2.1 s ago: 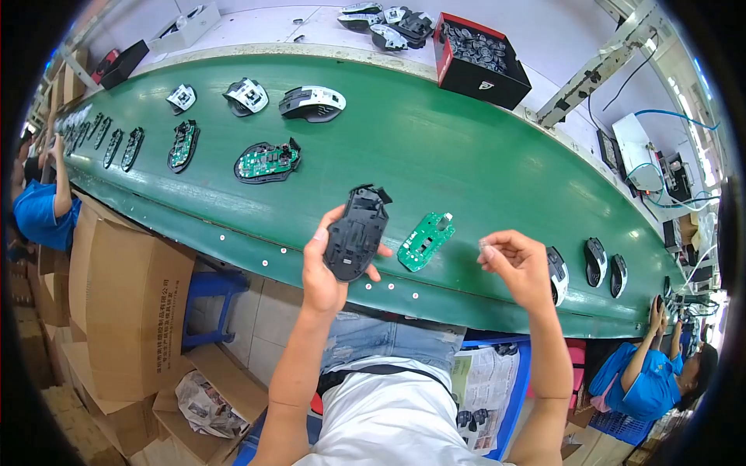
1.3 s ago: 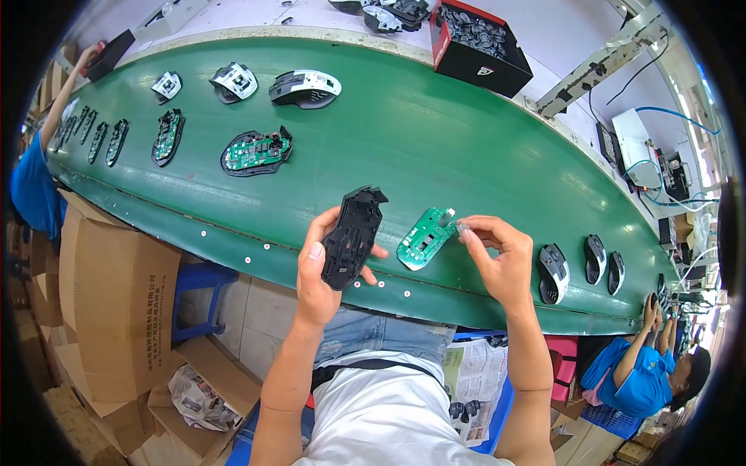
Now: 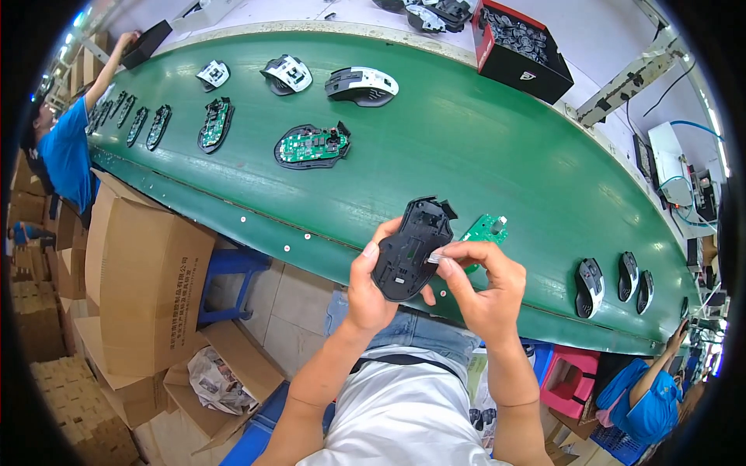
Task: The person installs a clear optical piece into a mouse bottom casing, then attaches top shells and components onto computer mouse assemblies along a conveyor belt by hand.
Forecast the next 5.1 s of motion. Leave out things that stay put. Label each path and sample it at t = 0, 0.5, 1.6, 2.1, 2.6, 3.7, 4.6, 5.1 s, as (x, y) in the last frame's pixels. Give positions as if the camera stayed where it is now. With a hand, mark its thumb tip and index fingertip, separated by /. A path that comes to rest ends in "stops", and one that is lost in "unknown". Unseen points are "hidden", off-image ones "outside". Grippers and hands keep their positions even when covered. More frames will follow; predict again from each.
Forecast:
black mouse bottom casing: (411, 249) (422, 261) (426, 259) (418, 261) (408, 257) (397, 258) (391, 259) (380, 251)
clear optical piece: (436, 256) (425, 262) (433, 255) (425, 260) (411, 260) (407, 267) (391, 260) (378, 253)
left hand: (367, 241)/(408, 216) (382, 258)/(416, 227) (390, 244)/(422, 224) (381, 252)/(413, 228) (368, 247)/(403, 223) (354, 247)/(393, 226) (352, 254)/(390, 232) (335, 233)/(378, 223)
right hand: (441, 264)/(447, 254) (431, 264)/(441, 254) (438, 249)/(459, 217) (425, 266)/(436, 256) (418, 277)/(419, 269) (416, 274)/(421, 260) (391, 269)/(402, 262) (398, 269)/(385, 246)

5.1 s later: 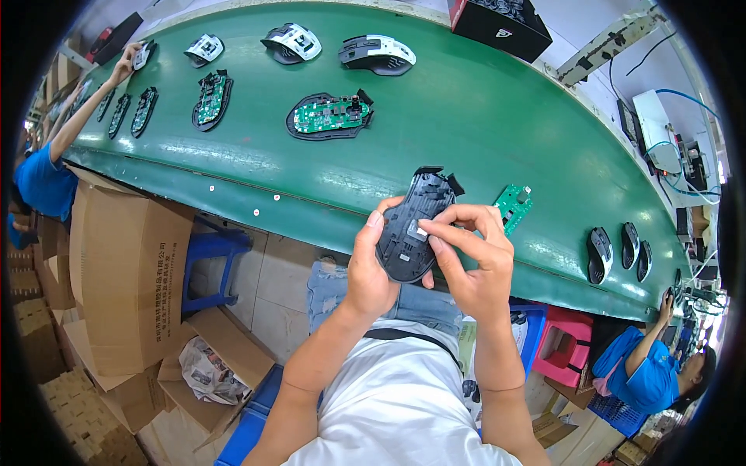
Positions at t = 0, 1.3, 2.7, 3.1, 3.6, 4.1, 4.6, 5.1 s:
black mouse bottom casing: (416, 226) (406, 226) (392, 218) (394, 215) (388, 214) (380, 211) (389, 219) (382, 214)
clear optical piece: (417, 230) (405, 228) (395, 219) (395, 213) (392, 211) (386, 207) (387, 222) (379, 215)
left hand: (369, 211)/(410, 196) (363, 215)/(401, 196) (359, 229)/(388, 193) (345, 218)/(388, 193) (342, 212)/(383, 189) (337, 203)/(382, 189) (378, 235)/(388, 194) (373, 220)/(378, 191)
right hand: (436, 244)/(427, 222) (416, 237)/(421, 225) (391, 230)/(406, 228) (392, 218)/(417, 203) (397, 224)/(405, 200) (399, 222)/(404, 194) (533, 232)/(546, 217) (499, 216)/(545, 196)

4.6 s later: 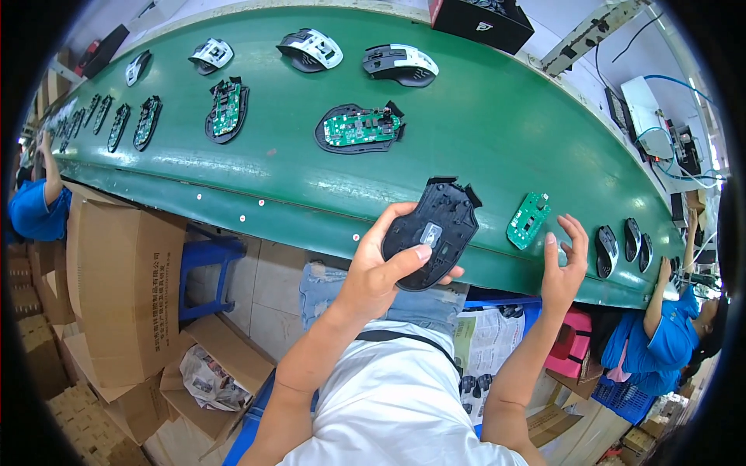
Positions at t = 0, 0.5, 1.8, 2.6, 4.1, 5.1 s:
black mouse bottom casing: (431, 233) (423, 228) (415, 212) (406, 211) (360, 201) (222, 164)
clear optical piece: (430, 235) (420, 229) (415, 216) (405, 213) (358, 201) (222, 167)
green circuit board: (528, 220) (531, 219) (487, 222) (472, 223) (482, 222) hidden
left hand: (426, 250)/(426, 208) (418, 235)/(414, 204) (415, 223)/(409, 194) (404, 220)/(398, 194) (347, 211)/(356, 180) (210, 177)/(218, 157)
right hand: (551, 234)/(561, 219) (518, 220)/(559, 199) (494, 215)/(514, 175) (502, 216)/(492, 167) (488, 212)/(488, 187) outside

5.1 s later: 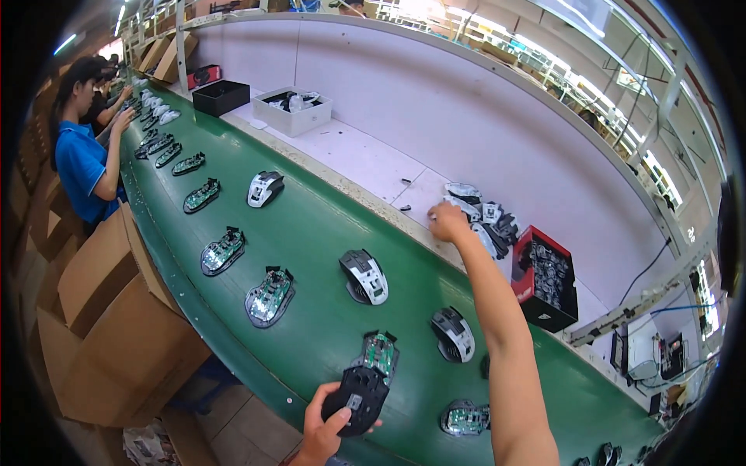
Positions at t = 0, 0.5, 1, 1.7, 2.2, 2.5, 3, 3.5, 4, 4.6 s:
black mouse bottom casing: (356, 400) (353, 401) (373, 409) outside outside outside outside outside stops
clear optical piece: (354, 402) (350, 405) (370, 411) outside outside outside outside outside stops
left hand: (347, 410)/(346, 384) (345, 411)/(344, 386) (366, 419)/(362, 389) outside/(444, 450) outside/(440, 457) outside/(436, 455) outside/(433, 457) outside/(429, 455) outside/(423, 454) outside/(422, 459)
right hand: (437, 224)/(429, 215) (414, 209)/(416, 205) (451, 352)/(440, 341) outside outside outside outside outside outside outside

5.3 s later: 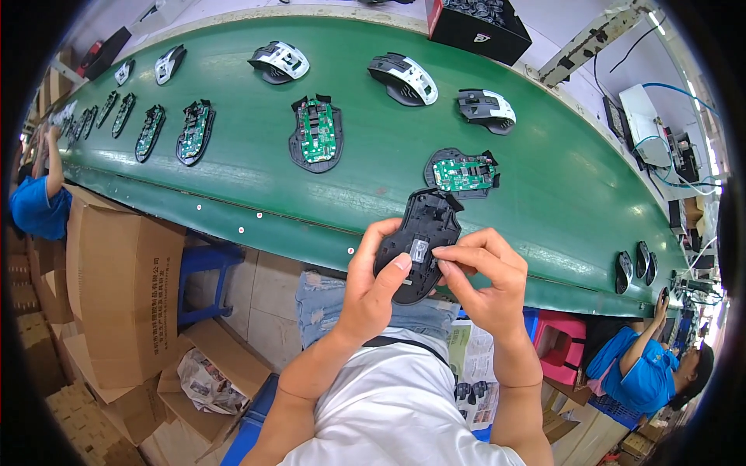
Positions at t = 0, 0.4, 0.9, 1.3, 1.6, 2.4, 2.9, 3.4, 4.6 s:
black mouse bottom casing: (418, 247) (416, 246) (410, 244) (406, 244) (407, 249) (404, 251) (396, 251) (390, 251) (367, 240)
clear optical piece: (418, 250) (417, 249) (412, 248) (408, 248) (409, 253) (405, 256) (397, 255) (391, 255) (368, 242)
left hand: (404, 259)/(403, 222) (400, 254)/(401, 222) (396, 254)/(397, 222) (393, 256)/(397, 221) (392, 259)/(392, 225) (389, 264)/(389, 229) (379, 259)/(381, 225) (373, 258)/(383, 230) (360, 252)/(362, 218)
right hand: (442, 267)/(441, 248) (436, 267)/(437, 250) (432, 263)/(432, 244) (436, 258)/(458, 219) (423, 265)/(434, 225) (418, 263)/(426, 226) (411, 264)/(420, 224) (404, 262)/(409, 228) (449, 231)/(452, 203)

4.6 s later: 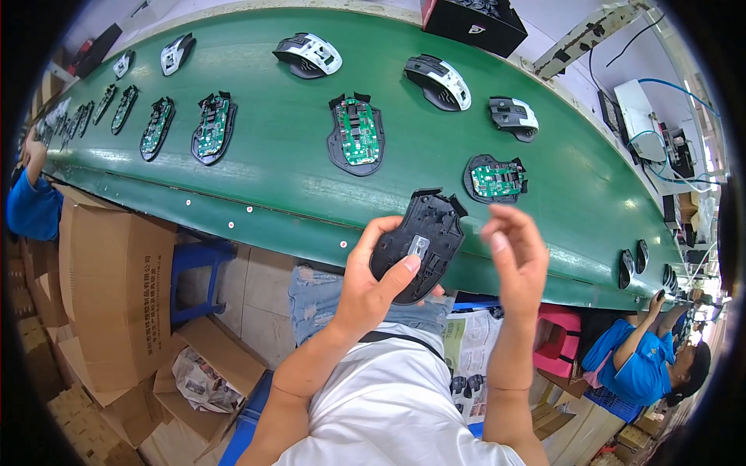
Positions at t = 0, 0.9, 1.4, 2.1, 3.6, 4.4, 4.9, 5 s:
black mouse bottom casing: (417, 246) (405, 231) (388, 234) (276, 204) outside outside stops
clear optical piece: (418, 247) (396, 234) (385, 235) (311, 204) hidden hidden hidden hidden
black and white mouse top shell: (513, 118) (513, 118) (513, 118) (513, 118) (513, 118) (549, 109) (342, 38) (342, 33)
left hand: (415, 258)/(408, 222) (376, 237)/(385, 204) (349, 232)/(378, 203) (261, 208)/(299, 169) (271, 13)/(268, 14) (355, 158)/(367, 124) (370, 86)/(348, 23) (368, 79)/(339, 19)
right hand: (493, 236)/(493, 209) (503, 213)/(503, 164) (507, 190)/(513, 155) (399, 155)/(393, 132) (557, 257)/(563, 238) (528, 122)/(548, 97) outside outside

